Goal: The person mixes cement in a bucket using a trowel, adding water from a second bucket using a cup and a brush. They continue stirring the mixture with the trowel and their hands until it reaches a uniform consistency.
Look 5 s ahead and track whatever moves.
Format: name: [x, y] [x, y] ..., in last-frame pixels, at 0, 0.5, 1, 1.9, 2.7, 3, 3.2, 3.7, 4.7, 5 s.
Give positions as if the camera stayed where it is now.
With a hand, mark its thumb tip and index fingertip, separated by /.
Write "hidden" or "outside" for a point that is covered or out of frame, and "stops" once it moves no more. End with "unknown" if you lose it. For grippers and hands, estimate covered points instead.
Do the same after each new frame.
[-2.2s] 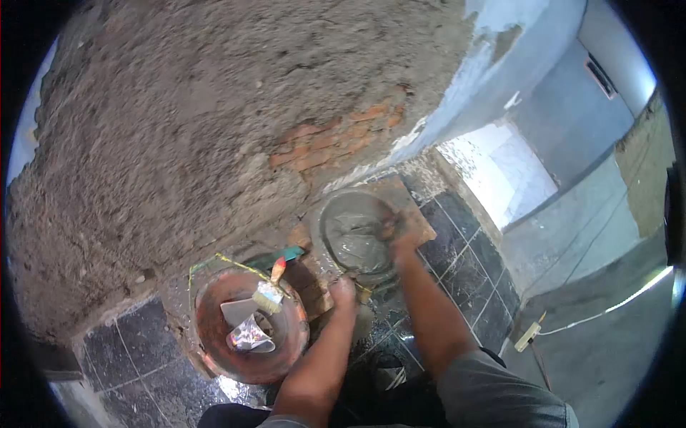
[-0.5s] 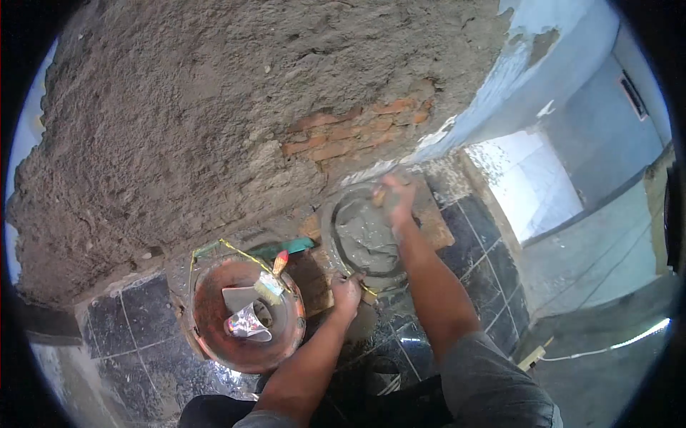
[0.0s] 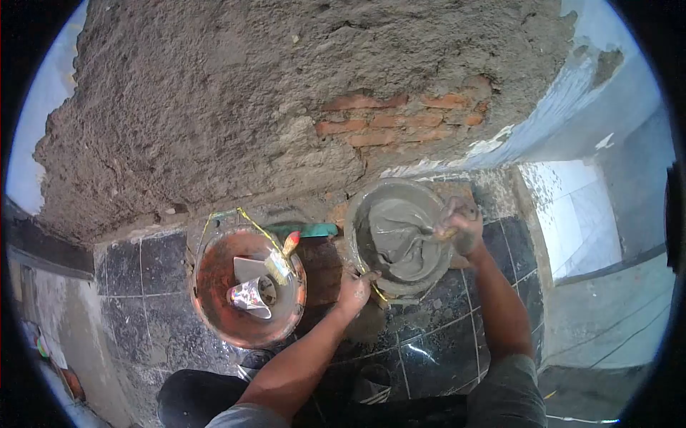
cement-covered trowel with wooden handle: [433, 231] [397, 202] [430, 225] [409, 238] [405, 240] [445, 229] [447, 224] [430, 242] [424, 248] [441, 234]
right hand: [446, 217]/[448, 217] [403, 190]/[410, 176] [465, 198]/[461, 207] [420, 232]/[428, 217] [412, 232]/[423, 222] [483, 212]/[480, 215] [485, 217]/[478, 218] [477, 231]/[473, 232] [456, 235]/[459, 238] [485, 232]/[480, 235]

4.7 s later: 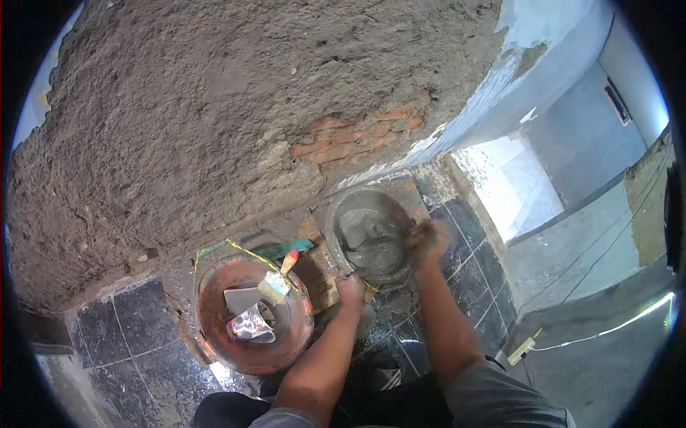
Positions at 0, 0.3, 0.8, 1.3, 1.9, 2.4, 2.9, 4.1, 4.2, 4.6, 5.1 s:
cement-covered trowel with wooden handle: [402, 238] [411, 223] [381, 242] [397, 213] [399, 218] [385, 235] [407, 212] [376, 212] [386, 206] [391, 199] [383, 236]
left hand: [362, 273]/[359, 267] [364, 271]/[361, 267] [359, 274]/[360, 268] [365, 270]/[362, 264] [364, 272]/[361, 265] [361, 273]/[360, 269] [366, 272]/[362, 264] [392, 219]/[372, 207] [403, 206]/[386, 194] [403, 187]/[396, 188] [378, 228]/[375, 230]
right hand: [425, 221]/[429, 223] [447, 214]/[443, 217] [395, 231]/[396, 233] [418, 192]/[416, 192] [430, 194]/[427, 197] [398, 225]/[404, 226] [437, 187]/[437, 192] [368, 207]/[372, 194] [390, 215]/[391, 198] [416, 226]/[423, 220] [411, 228]/[421, 221]

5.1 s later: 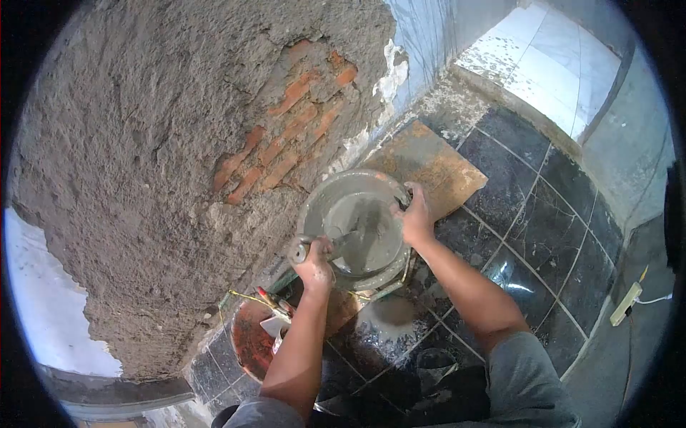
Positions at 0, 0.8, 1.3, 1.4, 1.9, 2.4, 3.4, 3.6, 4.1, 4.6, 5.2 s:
cement-covered trowel with wooden handle: [332, 244] [332, 206] [324, 237] [320, 233] [338, 198] [330, 247] [326, 239] [327, 228] [315, 192] [338, 213] [331, 247]
left hand: [320, 238]/[315, 243] [335, 194]/[328, 193] [318, 216]/[315, 224] [311, 207]/[309, 214] [347, 181]/[341, 184] [342, 245]/[333, 245] [321, 224]/[318, 232] [308, 204]/[310, 205] [301, 171]/[298, 173] [345, 207]/[342, 206] [327, 237]/[326, 238]

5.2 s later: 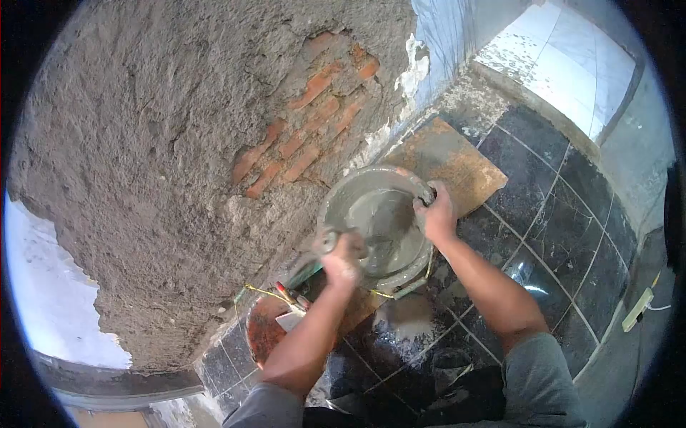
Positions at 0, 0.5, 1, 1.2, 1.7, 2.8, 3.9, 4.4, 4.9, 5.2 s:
cement-covered trowel with wooden handle: [354, 243] [360, 187] [356, 233] [349, 230] [375, 200] [374, 200] [361, 237] [379, 204] [413, 232] [408, 248]
left hand: [350, 232]/[349, 233] [367, 173]/[362, 173] [357, 225]/[343, 220] [336, 208]/[337, 212] [378, 183]/[373, 185] [386, 196]/[378, 188] [326, 252]/[319, 250] [322, 252]/[317, 252] [327, 253]/[320, 254] [333, 251]/[326, 253]
right hand: [418, 202]/[429, 187] [417, 203]/[430, 185] [417, 202]/[431, 186] [417, 204]/[430, 186] [417, 204]/[429, 188] [429, 196]/[437, 172] [364, 201]/[368, 200] [384, 179]/[387, 180] [436, 208]/[434, 211] [434, 221]/[428, 221]

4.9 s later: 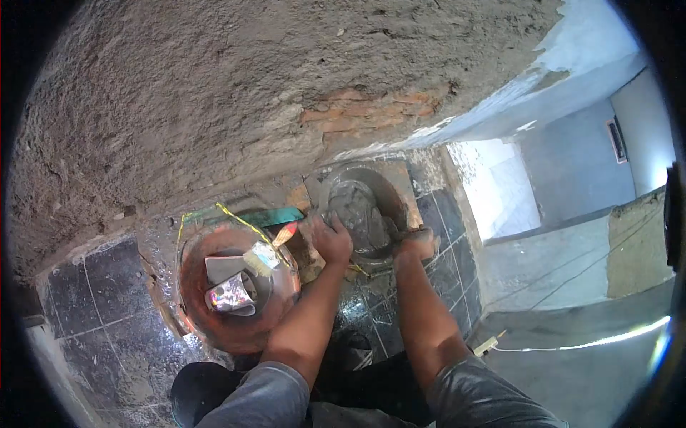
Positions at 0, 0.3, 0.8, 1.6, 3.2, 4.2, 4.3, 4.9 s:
cement-covered trowel with wooden handle: [394, 233] [391, 242] [392, 203] [397, 232] [396, 214] [395, 251] [398, 245] [408, 209]
left hand: [335, 216]/[315, 212] [335, 217]/[314, 214] [324, 219]/[314, 214] [330, 229]/[326, 227] [329, 230]/[322, 225] [335, 231]/[328, 231] stops
right hand: [423, 227]/[421, 228] [426, 235]/[419, 233] [418, 174]/[415, 177] [419, 220]/[414, 218] [413, 172]/[406, 170] [410, 262]/[409, 246] [410, 258]/[412, 242] [436, 222]/[434, 211]

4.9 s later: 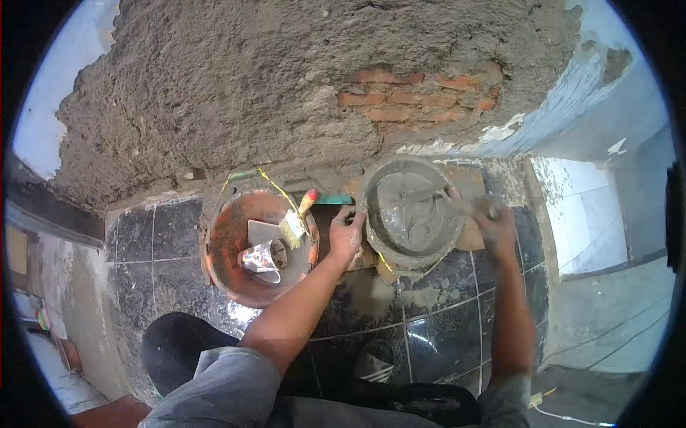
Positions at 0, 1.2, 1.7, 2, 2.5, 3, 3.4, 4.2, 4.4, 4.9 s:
cement-covered trowel with wooden handle: [442, 194] [422, 213] [426, 221] [466, 185] [441, 200] [425, 207] [423, 225] [443, 189] [430, 165] [431, 212]
left hand: [363, 212]/[363, 214] [361, 211]/[358, 211] [363, 213]/[358, 210] [361, 212]/[359, 210] [362, 211]/[360, 211] [362, 225]/[355, 225] [384, 251]/[378, 249] [348, 230]/[344, 228] [352, 230]/[347, 226] [346, 220]/[347, 218]
right hand: [473, 212]/[476, 201] [436, 193]/[440, 191] [447, 212]/[450, 212] [507, 181]/[509, 183] [460, 175]/[469, 174] [423, 198]/[430, 191] [447, 207]/[446, 206] [473, 167]/[466, 167] [472, 144]/[467, 145] [474, 191]/[469, 194]

